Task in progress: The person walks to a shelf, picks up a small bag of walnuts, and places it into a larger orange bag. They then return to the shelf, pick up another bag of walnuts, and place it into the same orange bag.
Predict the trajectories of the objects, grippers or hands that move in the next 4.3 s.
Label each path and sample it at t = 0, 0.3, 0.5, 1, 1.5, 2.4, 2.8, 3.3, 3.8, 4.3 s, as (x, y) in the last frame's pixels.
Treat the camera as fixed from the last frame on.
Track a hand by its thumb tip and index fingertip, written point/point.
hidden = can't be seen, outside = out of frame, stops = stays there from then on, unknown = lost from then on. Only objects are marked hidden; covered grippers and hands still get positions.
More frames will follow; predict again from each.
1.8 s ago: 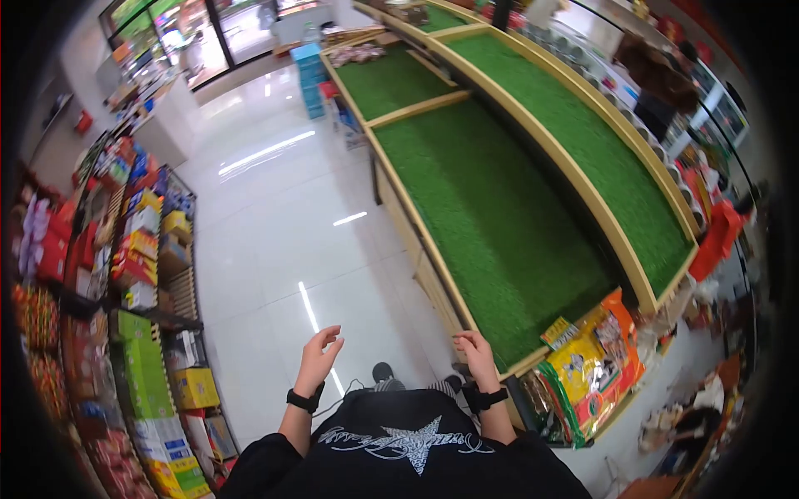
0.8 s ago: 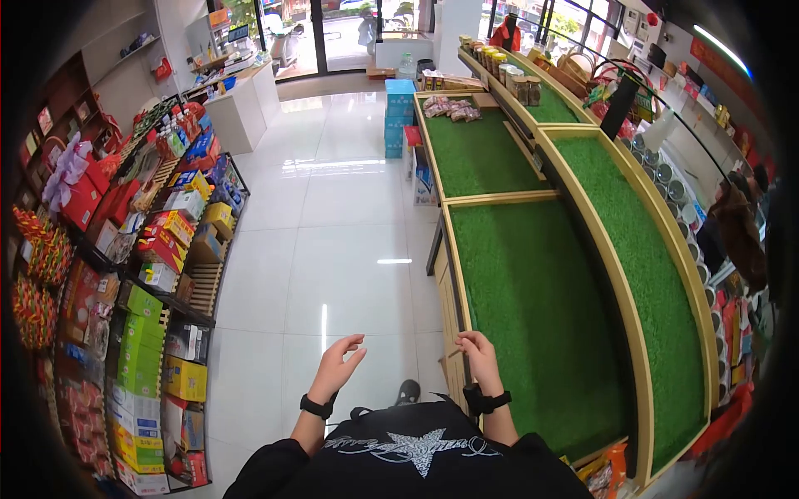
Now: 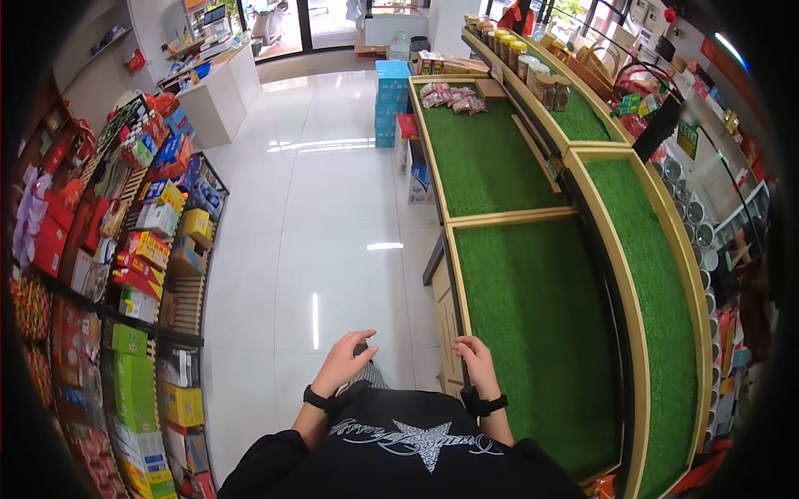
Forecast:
left hand: (375, 351)/(372, 336) (325, 283)/(324, 270) (314, 267)/(313, 257) (331, 207)/(329, 200) (381, 147)/(378, 144) (359, 81)/(359, 80) (350, 85)/(350, 86) (373, 56)/(372, 56) (403, 54)/(404, 55) (423, 76)/(426, 81)
right hand: (460, 344)/(456, 340) (420, 287)/(417, 285) (399, 272)/(399, 271) (397, 208)/(395, 209) (430, 155)/(428, 157) (404, 100)/(403, 102) (399, 95)/(399, 98) (414, 68)/(414, 70) (426, 74)/(428, 78) (427, 89)/(429, 97)

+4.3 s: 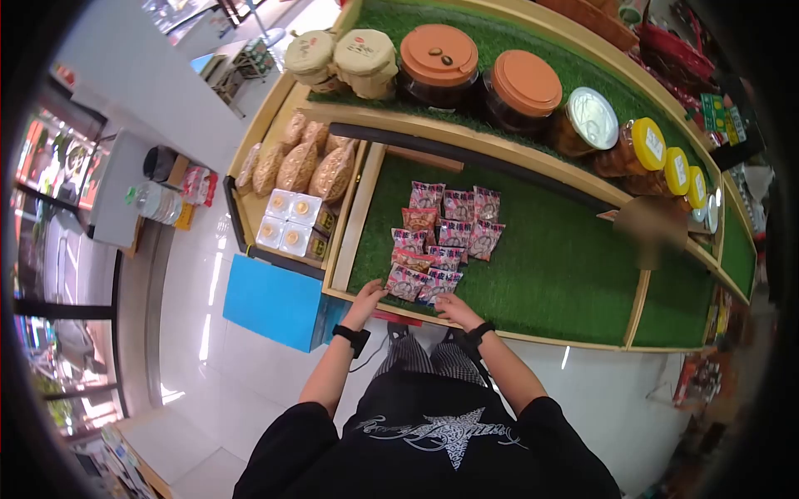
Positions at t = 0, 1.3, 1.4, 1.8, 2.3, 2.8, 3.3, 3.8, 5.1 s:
small pink walnut bag: (404, 283) (605, 427) (615, 442) (625, 450) (668, 416) (679, 406) (683, 423) (691, 414) (717, 386)
left hand: (385, 292)/(383, 279) (601, 426)/(605, 416) (611, 441)/(614, 433) (616, 452)/(607, 450) (664, 415)/(657, 415) (678, 407)/(672, 407) (683, 425)/(678, 426) (692, 414)/(687, 412) (718, 386)/(715, 384)
right hand: (434, 303)/(437, 297) (593, 440)/(588, 429) (603, 454)/(601, 443) (616, 459)/(615, 451) (660, 420)/(657, 417) (673, 412)/(668, 410) (678, 430)/(674, 427) (688, 419)/(685, 416) (714, 391)/(711, 389)

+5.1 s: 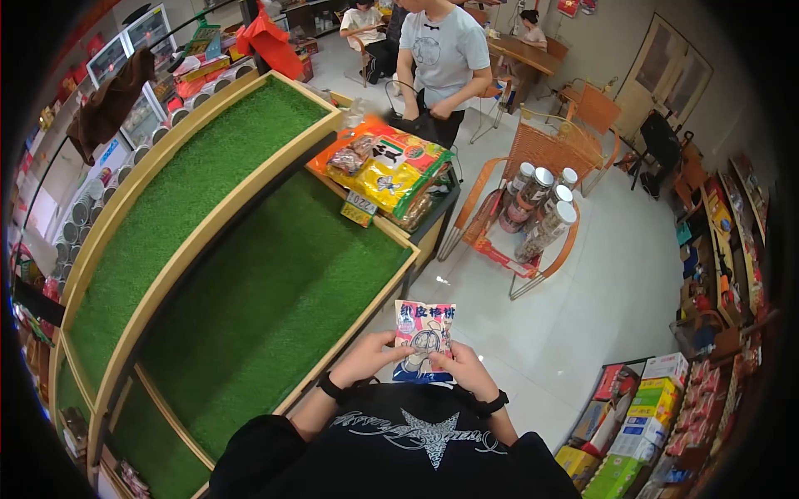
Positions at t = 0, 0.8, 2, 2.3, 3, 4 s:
small pink walnut bag: (424, 341) (458, 250) (394, 143) (402, 136) (380, 132) (376, 127)
left hand: (412, 351)/(411, 344) (446, 267)/(440, 271) (404, 167)/(385, 160) (410, 159)/(389, 153) (389, 152)/(371, 139) (391, 241)/(364, 251)
right hand: (432, 356)/(428, 353) (464, 275)/(460, 270) (409, 159)/(402, 155) (414, 146)/(408, 144) (388, 141)/(388, 136) (406, 178)/(398, 168)

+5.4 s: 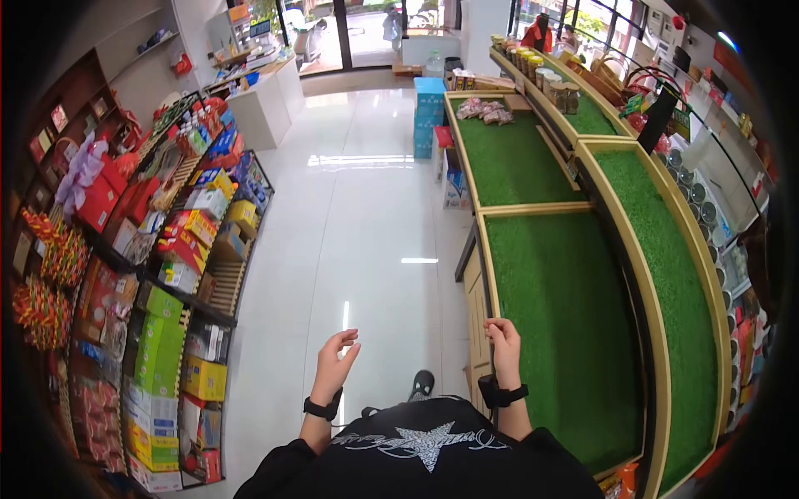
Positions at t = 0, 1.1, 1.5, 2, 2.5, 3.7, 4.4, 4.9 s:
left hand: (358, 346)/(355, 332) (373, 184)/(374, 176) (360, 177)/(360, 173) (383, 131)/(381, 128) (373, 188)/(372, 195) (356, 143)/(357, 150) (386, 115)/(386, 122) (434, 92)/(434, 97)
right hand: (493, 326)/(488, 322) (441, 191)/(439, 191) (428, 178)/(426, 178) (437, 129)/(434, 130) (454, 118)/(452, 119) (436, 86)/(435, 87) (467, 80)/(466, 81) (475, 101)/(475, 103)

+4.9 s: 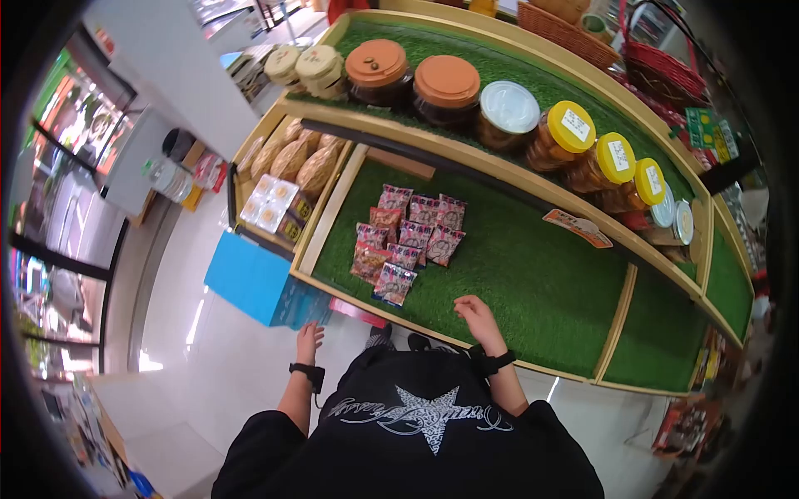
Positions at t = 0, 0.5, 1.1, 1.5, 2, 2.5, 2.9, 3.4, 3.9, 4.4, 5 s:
small pink walnut bag: (395, 284) (395, 284) (426, 308) (522, 418) outside outside outside (627, 479) (642, 491) (641, 495) (679, 462)
left hand: (313, 323)/(317, 322) (379, 284)/(377, 282) (423, 300)/(424, 302) (523, 406)/(523, 405) outside outside outside/(599, 497) (626, 478)/(623, 476) (643, 488)/(641, 486) (644, 492)/(641, 489) (682, 460)/(679, 459)
right hand: (459, 305)/(457, 302) (404, 303)/(421, 296) (429, 319)/(442, 313) (501, 431)/(500, 424) outside outside outside (622, 483)/(621, 477) (640, 493)/(639, 489) (638, 496)/(637, 492) (674, 469)/(672, 465)

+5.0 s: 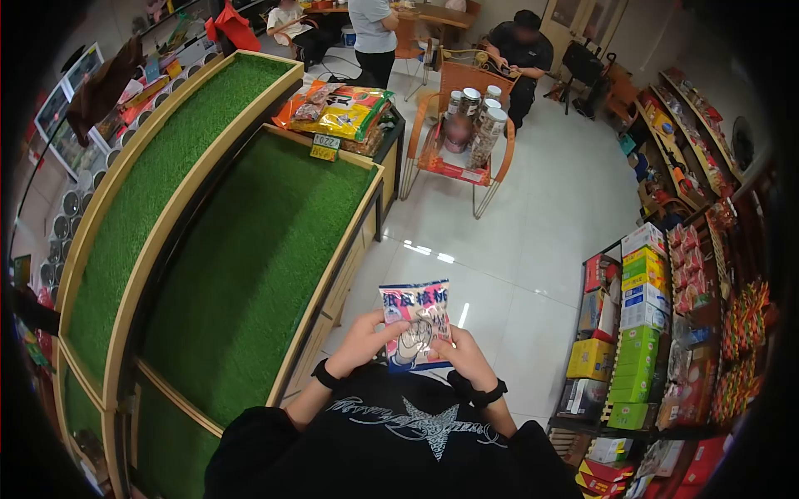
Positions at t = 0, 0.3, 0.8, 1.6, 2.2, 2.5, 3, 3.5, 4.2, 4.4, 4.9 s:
small pink walnut bag: (416, 326) (394, 290) (429, 206) (454, 144) (403, 108) (377, 108) (345, 98) (323, 127) (325, 116) (332, 118) (332, 118)
left hand: (406, 326)/(410, 321) (380, 284)/(387, 288) (429, 213)/(429, 213) (449, 143)/(448, 145) (396, 106)/(396, 110) (372, 106)/(372, 110) (347, 102)/(340, 103) (324, 132)/(317, 132) (332, 118)/(314, 129) (343, 136)/(329, 153) (451, 250)/(444, 262)
right hand: (431, 341)/(425, 335) (405, 308)/(399, 305) (443, 217)/(435, 219) (468, 142)/(460, 146) (416, 105)/(410, 109) (390, 102)/(385, 106) (357, 89)/(352, 92) (336, 117)/(329, 114) (345, 109)/(336, 102) (360, 110)/(349, 104) (384, 174)/(380, 177)

